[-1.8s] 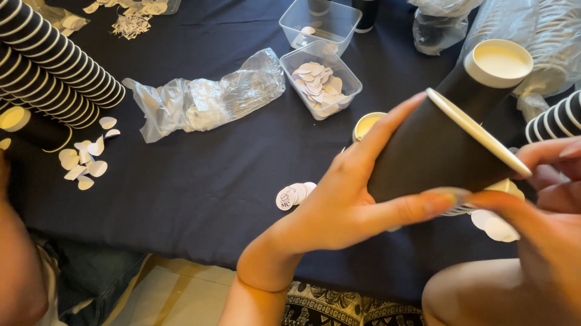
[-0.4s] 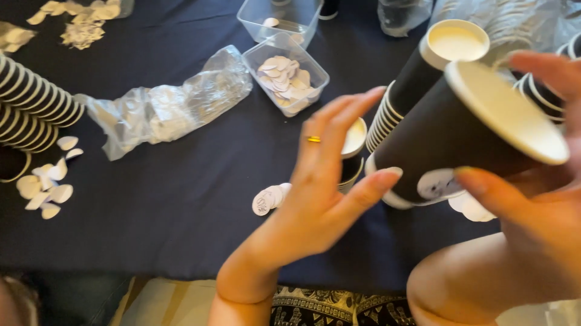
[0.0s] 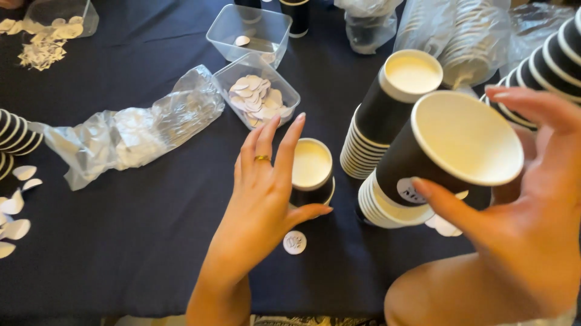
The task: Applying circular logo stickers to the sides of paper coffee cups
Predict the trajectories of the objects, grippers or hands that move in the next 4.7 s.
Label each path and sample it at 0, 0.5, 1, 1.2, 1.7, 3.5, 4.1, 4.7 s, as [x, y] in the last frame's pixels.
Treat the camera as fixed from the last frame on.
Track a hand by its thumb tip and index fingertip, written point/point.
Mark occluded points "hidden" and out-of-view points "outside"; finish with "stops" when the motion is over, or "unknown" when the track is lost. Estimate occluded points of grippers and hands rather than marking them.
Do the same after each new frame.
black paper cup with logo sticker: [447, 156] [436, 148] [421, 170] [396, 189] stops
black paper cup: [310, 172] [310, 172] [310, 172] [310, 172] [303, 172] hidden [174, 135] [92, 168]
left hand: [328, 209]/[301, 121] [331, 198]/[307, 115] [330, 198]/[306, 118] [309, 218]/[292, 117] [281, 218]/[261, 193] [327, 214]/[305, 100] [153, 171]/[171, 113] [67, 192]/[115, 138]
right hand: [418, 183]/[505, 98] [404, 181]/[455, 102] [405, 211]/[446, 125] [393, 236]/[458, 137] [274, 181]/[290, 138] unknown

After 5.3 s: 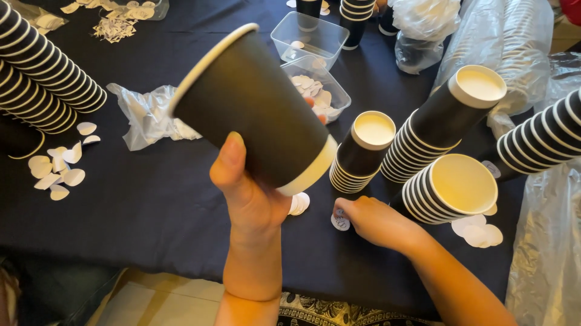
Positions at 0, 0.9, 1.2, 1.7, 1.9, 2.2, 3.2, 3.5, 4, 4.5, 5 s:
black paper cup: [254, 110] [389, 129] [396, 130] [396, 132] [396, 132] [397, 133] [398, 134] stops
round white MC logo sticker: [340, 220] [428, 163] [413, 179] [410, 177] [412, 177] [413, 179] [413, 184] stops
left hand: [231, 127]/[271, 87] [405, 152]/[347, 74] [436, 184]/[336, 81] [431, 177]/[330, 83] [434, 178]/[331, 84] [437, 183]/[335, 86] [436, 188]/[340, 89] stops
right hand: [345, 216]/[339, 215] [436, 167]/[441, 158] [436, 180]/[439, 168] [442, 191]/[436, 178] [442, 193]/[438, 181] [446, 195]/[442, 186] [447, 201]/[443, 192] [447, 201]/[441, 193] [446, 204]/[444, 194] stops

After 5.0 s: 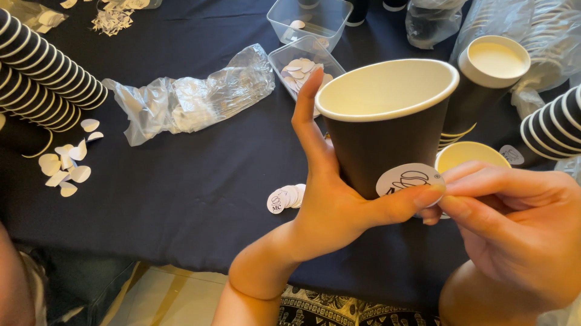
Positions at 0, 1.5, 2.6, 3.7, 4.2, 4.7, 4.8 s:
black paper cup: [387, 127] [385, 125] [396, 133] [403, 143] [397, 140] [375, 132] [376, 133]
round white MC logo sticker: [410, 184] [409, 179] [436, 179] [440, 190] [437, 188] [415, 160] [416, 161]
left hand: [423, 194]/[317, 75] [425, 190]/[320, 75] [442, 204]/[323, 85] [437, 204]/[336, 92] [436, 200]/[322, 97] [409, 175]/[322, 80] [412, 176]/[322, 81]
right hand: [452, 201]/[450, 192] [449, 197]/[448, 187] [443, 190]/[446, 184] [430, 214]/[452, 186] [470, 196]/[468, 192] [542, 147]/[555, 149] [538, 143]/[560, 142]

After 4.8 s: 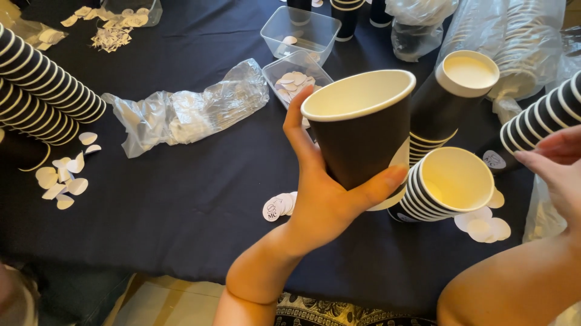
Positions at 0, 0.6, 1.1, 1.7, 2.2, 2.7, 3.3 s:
black paper cup: [362, 138] [362, 132] [362, 129] [345, 118] [370, 124] [384, 139] [386, 134]
round white MC logo sticker: [399, 163] [406, 162] [413, 166] [472, 146] [516, 159] [446, 188] [412, 168]
left hand: [395, 176]/[311, 91] [403, 175]/[300, 99] [410, 180]/[293, 106] [402, 178]/[264, 97] [394, 171]/[347, 98] [373, 163]/[366, 102] [381, 163]/[362, 109]
right hand: [519, 147]/[539, 146] [389, 189]/[419, 156] [414, 169]/[426, 160] [458, 152]/[494, 139] [531, 177]/[527, 153] [449, 194]/[500, 138] [418, 175]/[464, 166]

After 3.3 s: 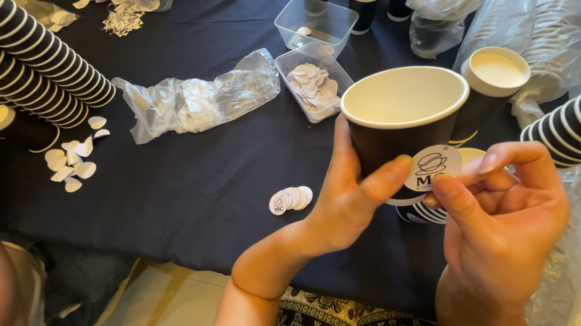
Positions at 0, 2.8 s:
black paper cup: [402, 132] [469, 171]
left hand: [403, 162]/[383, 105] [353, 205]/[350, 204]
right hand: [437, 176]/[487, 169] outside/[560, 183]

